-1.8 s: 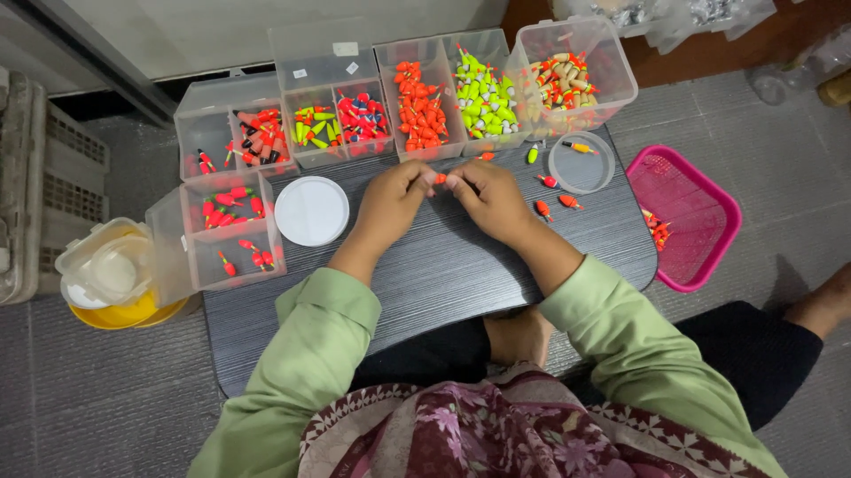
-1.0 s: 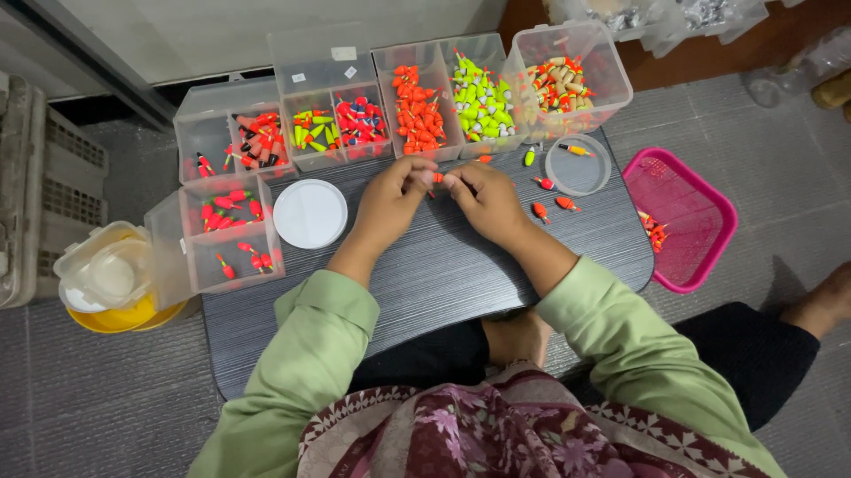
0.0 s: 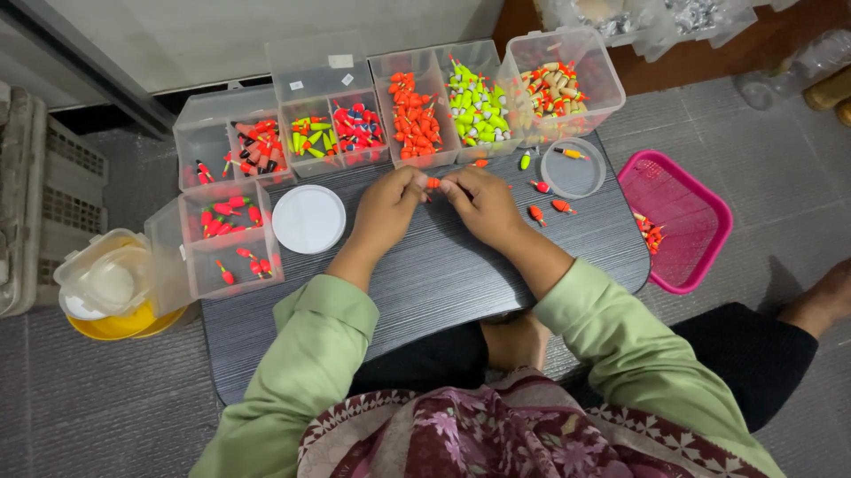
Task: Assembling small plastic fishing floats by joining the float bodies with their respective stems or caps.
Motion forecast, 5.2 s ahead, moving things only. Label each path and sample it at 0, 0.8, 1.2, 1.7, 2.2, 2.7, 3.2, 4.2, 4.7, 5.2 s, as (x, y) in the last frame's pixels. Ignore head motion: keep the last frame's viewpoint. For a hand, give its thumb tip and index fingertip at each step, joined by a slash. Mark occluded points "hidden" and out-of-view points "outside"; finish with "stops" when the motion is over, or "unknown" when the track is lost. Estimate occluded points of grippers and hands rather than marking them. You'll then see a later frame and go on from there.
orange fishing float: (433, 183) (435, 159) hidden hidden hidden hidden hidden hidden hidden hidden
orange fishing float: (536, 212) (536, 212) (554, 204) (463, 197) (432, 188) (433, 185) (434, 181) stops
thin yellow-tipped float stem: (427, 198) (424, 193) (421, 191) (398, 177) hidden hidden hidden hidden (429, 191) (428, 191)
left hand: (422, 180)/(428, 185) (422, 177)/(422, 168) (428, 186)/(430, 182) (439, 194)/(438, 198) (428, 177)/(427, 185) (440, 187)/(434, 184) (438, 183)/(433, 179) (435, 180)/(435, 171) stops
right hand: (441, 181)/(440, 186) (452, 162)/(449, 167) (534, 208)/(537, 195) (464, 202)/(467, 190) (439, 193)/(438, 188) (443, 186)/(444, 192) (443, 178)/(445, 191) (445, 174)/(444, 183) (443, 175)/(440, 181) (441, 179)/(437, 180)

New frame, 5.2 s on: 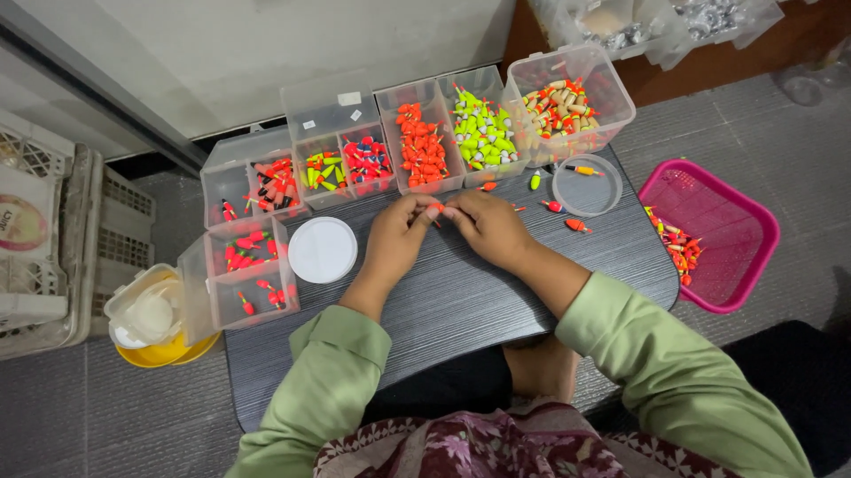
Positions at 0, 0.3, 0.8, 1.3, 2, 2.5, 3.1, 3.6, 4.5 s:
orange fishing float: (488, 186) (488, 186) (488, 186) (488, 186) (488, 186) (488, 188) (452, 214) stops
pink float with green collar: (521, 235) (521, 235) (521, 235) (521, 235) (521, 235) hidden hidden (484, 264) (408, 312)
thin yellow-tipped float stem: (433, 222) (435, 222) (434, 222) (432, 221) (430, 220) (432, 221) (403, 204) (398, 205) hidden
right hand: (446, 209)/(443, 209) (445, 210)/(441, 210) (444, 212)/(439, 211) (444, 214)/(441, 211) (514, 172)/(510, 160) (489, 205)/(489, 185) (450, 222)/(449, 209) (446, 218)/(446, 209) (450, 213)/(447, 204)

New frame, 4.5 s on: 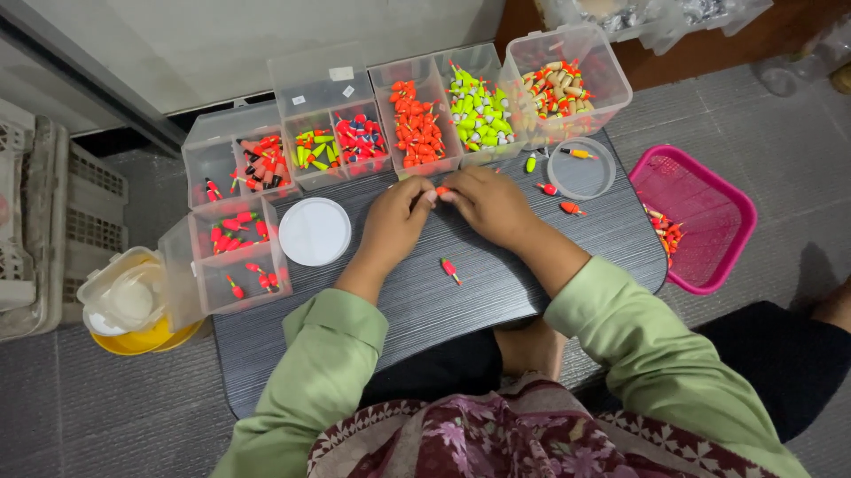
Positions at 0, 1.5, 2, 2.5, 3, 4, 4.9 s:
orange fishing float: (441, 191) (441, 191) (441, 192) (440, 191) (444, 174) hidden hidden
orange fishing float: (570, 207) (570, 207) (570, 207) (570, 207) (570, 207) (508, 207) (440, 190)
right hand: (446, 194)/(443, 185) (442, 195)/(443, 188) (442, 195)/(443, 187) (440, 200)/(439, 183) (447, 177)/(453, 174) (512, 214)/(524, 204) (448, 196)/(447, 194)

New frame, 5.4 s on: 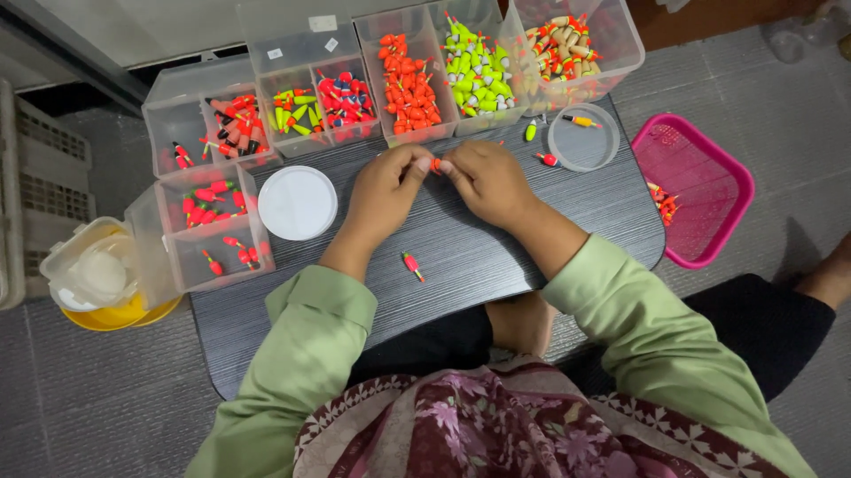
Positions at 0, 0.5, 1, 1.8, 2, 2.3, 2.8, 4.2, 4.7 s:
left hand: (425, 158)/(434, 159) (429, 158)/(435, 166) (431, 162)/(434, 169) (432, 158)/(437, 168) (435, 169)/(435, 162) (435, 171)/(435, 161) (437, 171)/(437, 161) (431, 173)/(428, 154) (407, 151)/(407, 146)

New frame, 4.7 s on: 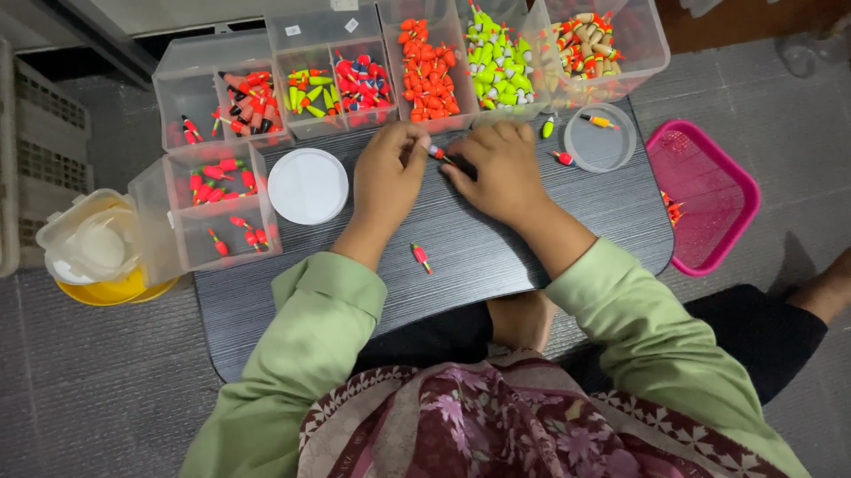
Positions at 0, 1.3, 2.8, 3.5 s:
orange fishing float: (437, 153) (448, 150) (447, 152) (311, 183)
left hand: (424, 140)/(424, 135) (435, 140)/(443, 155) (440, 151)/(445, 141) (331, 177)/(345, 167)
right hand: (445, 167)/(452, 153) (456, 153)/(456, 155) (453, 157)/(451, 154) (353, 184)/(368, 177)

